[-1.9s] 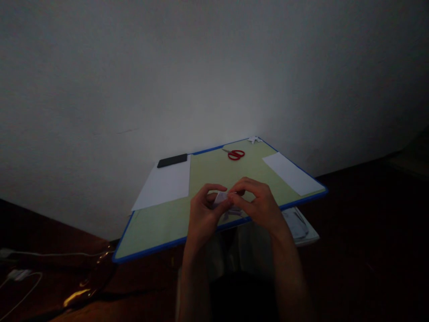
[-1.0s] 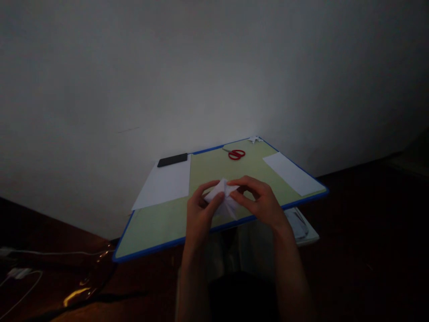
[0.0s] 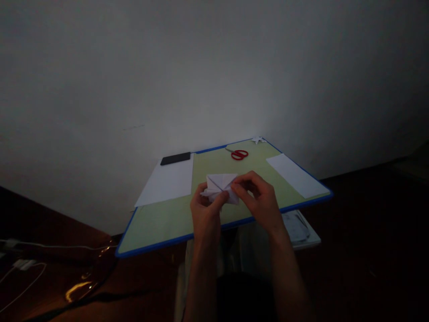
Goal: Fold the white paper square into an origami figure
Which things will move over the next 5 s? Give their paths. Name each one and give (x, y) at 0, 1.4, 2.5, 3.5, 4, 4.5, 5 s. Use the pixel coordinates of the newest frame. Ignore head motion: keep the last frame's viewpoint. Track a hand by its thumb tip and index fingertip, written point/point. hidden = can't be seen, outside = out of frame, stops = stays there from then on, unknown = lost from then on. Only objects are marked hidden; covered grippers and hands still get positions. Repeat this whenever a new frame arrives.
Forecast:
left hand: (229, 192)/(217, 185) (232, 194)/(223, 185) (226, 189)/(215, 184) (229, 192)/(218, 185) (230, 196)/(219, 189) (226, 194)/(218, 191) (216, 190)/(212, 183)
right hand: (233, 186)/(234, 187) (237, 196)/(232, 197) (226, 191)/(234, 180) (236, 190)/(235, 197) (229, 197)/(232, 202) (234, 191)/(231, 200) (231, 187)/(235, 192)

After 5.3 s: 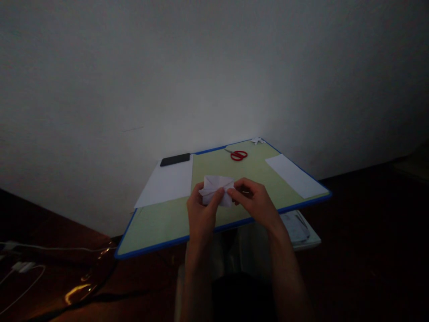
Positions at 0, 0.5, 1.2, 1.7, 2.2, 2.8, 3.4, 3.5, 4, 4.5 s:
folded white origami paper: (219, 189) (225, 196) (229, 207) (228, 203) (228, 199) (230, 198) (230, 197) (230, 197) (229, 199) (226, 197)
left hand: (225, 189)/(216, 185) (230, 196)/(224, 182) (234, 202)/(232, 193) (238, 203)/(234, 195) (238, 200)/(232, 190) (237, 196)/(233, 194) (239, 195)/(232, 189) (239, 194)/(232, 189) (237, 196)/(231, 194) (233, 195)/(227, 193)
right hand: (227, 190)/(232, 193) (241, 194)/(232, 190) (238, 203)/(237, 203) (237, 197)/(237, 198) (238, 193)/(239, 194) (238, 191)/(240, 184) (238, 189)/(243, 188) (238, 189)/(242, 188) (238, 192)/(243, 191) (234, 195)/(236, 189)

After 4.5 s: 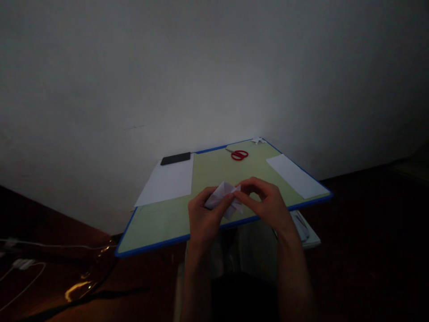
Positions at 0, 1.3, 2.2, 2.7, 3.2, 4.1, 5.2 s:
left hand: (233, 195)/(228, 193) (235, 200)/(226, 189) (233, 199)/(225, 182) (235, 199)/(227, 183) (233, 198)/(226, 185) (235, 198)/(226, 183) (234, 200)/(228, 186)

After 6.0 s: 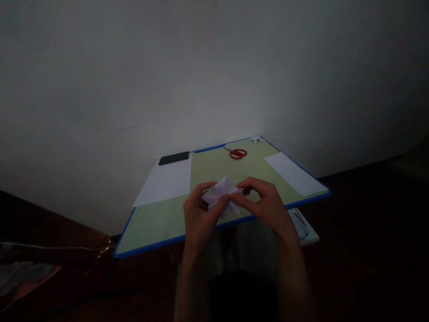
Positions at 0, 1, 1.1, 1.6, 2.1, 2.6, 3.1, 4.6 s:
folded white origami paper: (224, 194) (230, 196) (230, 196) (229, 192) (229, 186) (233, 188) (230, 186) (234, 199)
left hand: (230, 196)/(220, 187) (234, 201)/(222, 179) (230, 196)/(224, 181) (229, 190)/(225, 192) (226, 189)/(221, 190) (236, 194)/(227, 192) (233, 195)/(216, 180) (233, 204)/(231, 204)
right hand: (231, 195)/(234, 191) (242, 189)/(246, 199) (242, 189)/(245, 199) (239, 189)/(240, 193) (235, 187)/(238, 168) (233, 190)/(235, 183) (236, 187)/(235, 180) (237, 202)/(239, 201)

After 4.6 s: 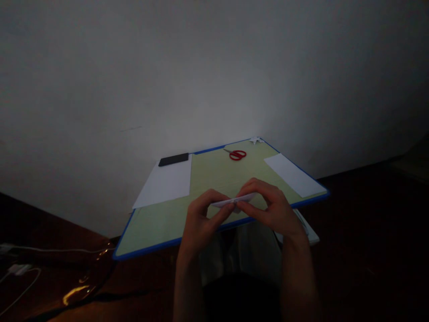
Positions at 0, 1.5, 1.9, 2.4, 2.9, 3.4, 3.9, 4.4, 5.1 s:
folded white origami paper: (235, 201) (234, 197) (231, 194) (230, 188) (226, 190) (228, 187) (223, 187) stops
left hand: (234, 206)/(232, 206) (234, 203)/(227, 193) (229, 197)/(217, 189) (212, 186)/(222, 188) (214, 189)/(220, 183) (223, 189)/(226, 192) (220, 185)/(219, 188) (218, 187)/(213, 186) (217, 190)/(211, 187)
right hand: (237, 204)/(239, 203) (235, 197)/(237, 198) (233, 203)/(240, 201) (238, 191)/(235, 187) (233, 201)/(231, 177) (236, 192)/(239, 167) (238, 194)/(238, 167) (233, 198)/(220, 190) (226, 199)/(222, 190)

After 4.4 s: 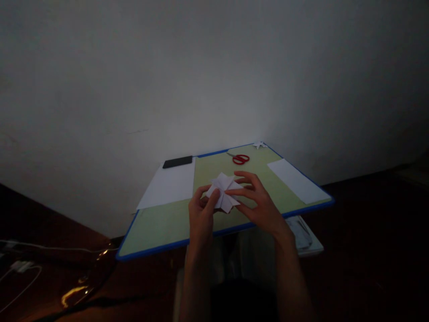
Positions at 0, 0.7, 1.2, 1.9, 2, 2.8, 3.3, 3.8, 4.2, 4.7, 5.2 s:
folded white origami paper: (224, 191) (224, 191) (226, 192) (219, 187) (220, 189) (224, 200) (222, 198) (224, 200) (224, 201) (225, 196) (221, 193)
left hand: (221, 190)/(217, 189) (220, 193)/(214, 189) (221, 197)/(218, 185) (214, 190)/(201, 178) (216, 191)/(212, 184) (220, 216)/(225, 210) (221, 211)/(223, 214) (220, 205)/(220, 209) (220, 204)/(220, 207) (220, 202)/(218, 203) (218, 199)/(220, 201)
right hand: (236, 202)/(223, 193) (230, 203)/(225, 193) (229, 202)/(226, 196) (236, 196)/(233, 177) (237, 192)/(237, 173) (230, 215)/(228, 214) (226, 209)/(226, 212) (227, 202)/(227, 205) (228, 204)/(224, 200) (231, 207)/(221, 206) (228, 204)/(217, 201)

